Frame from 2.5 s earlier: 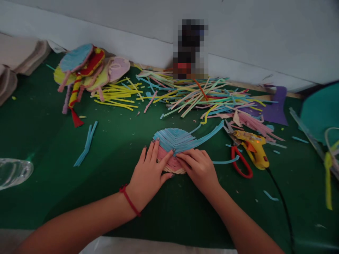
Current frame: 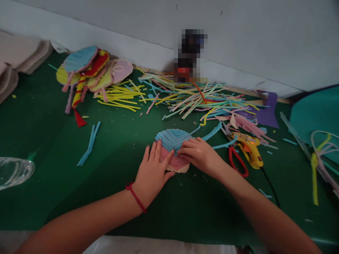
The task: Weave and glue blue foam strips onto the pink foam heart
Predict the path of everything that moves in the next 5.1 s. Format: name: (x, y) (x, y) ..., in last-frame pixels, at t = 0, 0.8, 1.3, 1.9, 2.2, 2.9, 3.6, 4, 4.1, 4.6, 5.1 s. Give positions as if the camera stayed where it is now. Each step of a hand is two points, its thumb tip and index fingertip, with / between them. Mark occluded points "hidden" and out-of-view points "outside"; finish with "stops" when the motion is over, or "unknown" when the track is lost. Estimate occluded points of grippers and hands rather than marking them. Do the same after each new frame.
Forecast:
yellow hot glue gun: (251, 148) (251, 148) (251, 148) (251, 148) (251, 148) (251, 148) (251, 148) (252, 145) (253, 144) (242, 146) (219, 150)
long blue strip: (212, 147) (207, 144) (202, 145) (202, 145) (202, 144) (202, 145) stops
left hand: (174, 172)/(173, 151) (175, 173)/(174, 150) (172, 172)/(173, 148) (174, 173)/(171, 149) (176, 177)/(179, 154) (175, 175)/(178, 154) (174, 171)/(179, 150) (177, 166)/(180, 149) (176, 161)/(178, 148) (177, 154)/(176, 154) (177, 155)/(175, 158)
right hand: (180, 154)/(179, 156) (192, 152)/(185, 153) (196, 155)/(186, 153) (196, 155)/(187, 154) (197, 155)/(188, 154) (197, 160)/(186, 154) (253, 139)/(253, 137) (248, 146)/(251, 152) (251, 144)/(252, 151) (229, 153)/(237, 151) (207, 162)/(222, 156)

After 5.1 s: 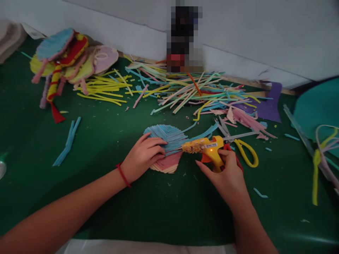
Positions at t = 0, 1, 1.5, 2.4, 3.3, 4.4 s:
yellow hot glue gun: (209, 149) (195, 153) (195, 153) (204, 152) (213, 150) (224, 149)
left hand: (164, 153)/(163, 156) (162, 156)/(161, 160) (162, 156)/(161, 160) (162, 159)/(163, 162) stops
right hand: (197, 162)/(215, 154) (192, 164)/(202, 158) (194, 165)/(202, 158) (201, 164)/(210, 158) (210, 163)/(219, 158) (219, 161)/(231, 155)

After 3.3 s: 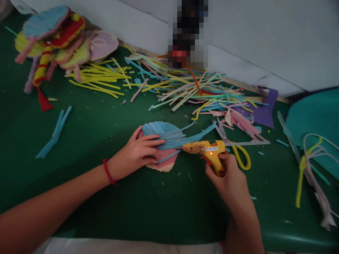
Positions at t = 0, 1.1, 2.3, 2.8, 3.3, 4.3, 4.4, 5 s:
yellow hot glue gun: (210, 151) (220, 150) (252, 149) stops
long blue strip: (176, 152) (176, 152) (186, 141) stops
left hand: (158, 158)/(157, 162) (157, 159)/(157, 163) (161, 150)/(159, 153) (160, 148)/(160, 151) (159, 177)/(159, 154) (162, 179)/(159, 153) (162, 179)/(158, 153) (155, 147)/(157, 149)
right hand: (205, 164)/(215, 159) (215, 162)/(226, 157) (186, 145)/(182, 143) (178, 153)/(170, 149) (168, 168)/(164, 151) (169, 163)/(161, 154) stops

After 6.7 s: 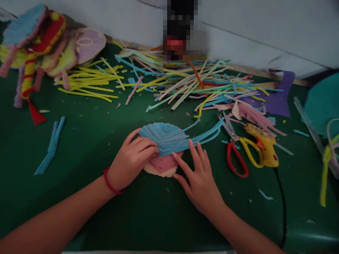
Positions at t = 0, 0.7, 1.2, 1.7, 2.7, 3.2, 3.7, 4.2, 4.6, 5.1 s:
left hand: (155, 150)/(159, 155) (155, 150)/(159, 154) (155, 151)/(159, 155) (155, 151)/(158, 154) (155, 151)/(158, 152) (135, 134)/(138, 131) (135, 133)/(137, 134) (134, 133)/(135, 134) (134, 132)/(135, 130) (163, 176)/(155, 148)
right hand: (177, 173)/(172, 154) (176, 173)/(172, 154) (176, 173)/(176, 153) (177, 173)/(178, 153) (176, 172)/(177, 151) (156, 172)/(151, 154) (154, 168)/(148, 149) (153, 167)/(148, 149) (151, 168)/(148, 149) (164, 173)/(164, 148)

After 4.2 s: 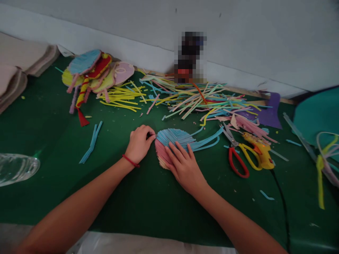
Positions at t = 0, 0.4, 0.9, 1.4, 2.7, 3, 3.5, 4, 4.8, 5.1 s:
left hand: (154, 135)/(154, 136) (153, 134)/(154, 133) (177, 170)/(170, 148) (174, 171)/(168, 149) (177, 169)/(168, 148) stops
right hand: (169, 162)/(165, 148) (168, 163)/(165, 148) (178, 167)/(179, 146) (179, 167)/(177, 148) (172, 181)/(175, 159) (171, 182)/(173, 160) (171, 183)/(170, 161) (172, 180)/(170, 160) (174, 178)/(177, 158) (177, 176)/(179, 154)

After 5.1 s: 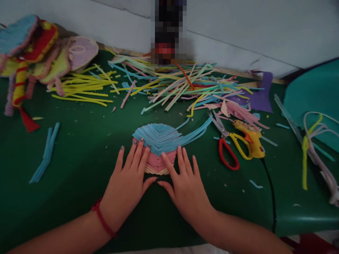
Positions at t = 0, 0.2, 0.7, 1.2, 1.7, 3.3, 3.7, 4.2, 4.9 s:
pink foam heart with blue strips: (156, 147) (156, 147) (157, 148) (158, 151) (158, 156) (169, 157) (169, 157) (171, 156) (166, 151)
yellow hot glue gun: (253, 138) (253, 138) (253, 138) (253, 138) (253, 138) (252, 136) (264, 132) (218, 139) (208, 142)
left hand: (158, 174)/(150, 148) (158, 175)/(149, 148) (153, 168)/(150, 143) (138, 142)/(139, 133) (147, 152)/(145, 139) (165, 180)/(169, 157) (166, 180)/(168, 157) (181, 179)/(186, 168) (182, 174)/(181, 160)
right hand: (161, 179)/(162, 154) (161, 179)/(162, 154) (174, 163)/(174, 144) (185, 153)/(185, 130) (192, 150)/(203, 124) (256, 137)/(257, 139) (269, 139)/(265, 140) (225, 149)/(223, 142) (214, 154)/(211, 144)

